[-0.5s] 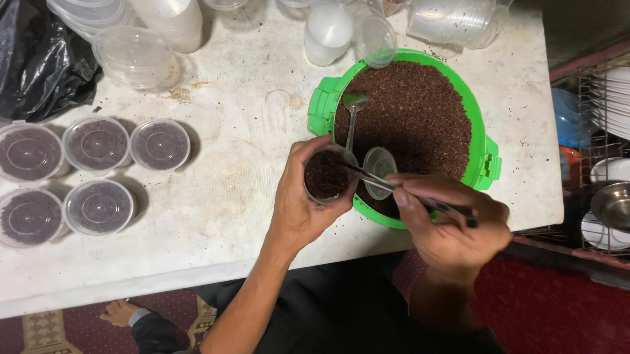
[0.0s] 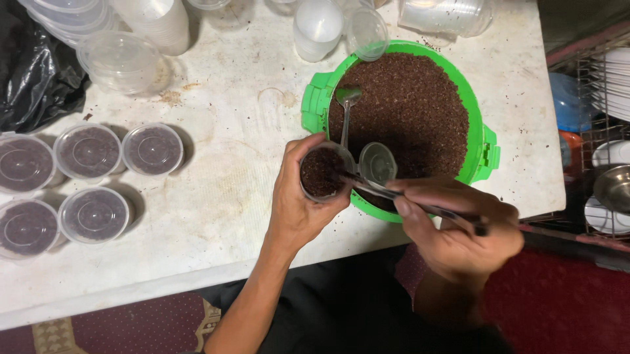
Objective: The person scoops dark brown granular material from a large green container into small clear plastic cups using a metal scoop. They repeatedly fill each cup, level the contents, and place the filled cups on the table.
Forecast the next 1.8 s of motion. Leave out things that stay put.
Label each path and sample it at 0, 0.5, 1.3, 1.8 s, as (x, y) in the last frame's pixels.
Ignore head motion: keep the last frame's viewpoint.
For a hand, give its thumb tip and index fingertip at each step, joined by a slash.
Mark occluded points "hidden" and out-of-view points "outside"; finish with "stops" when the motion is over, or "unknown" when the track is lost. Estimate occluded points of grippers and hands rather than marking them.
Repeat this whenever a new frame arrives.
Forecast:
small clear plastic cup of brown granules: (326, 172) (335, 176) (335, 170) (338, 167)
long metal tweezers: (411, 202) (406, 204) (424, 194) (411, 179)
left hand: (347, 187)/(322, 135) (354, 192)/(334, 140) (358, 183)/(333, 132) (359, 180)/(335, 127)
right hand: (398, 198)/(408, 195) (390, 202)/(405, 197) (413, 187)/(425, 187) (403, 170)/(413, 166)

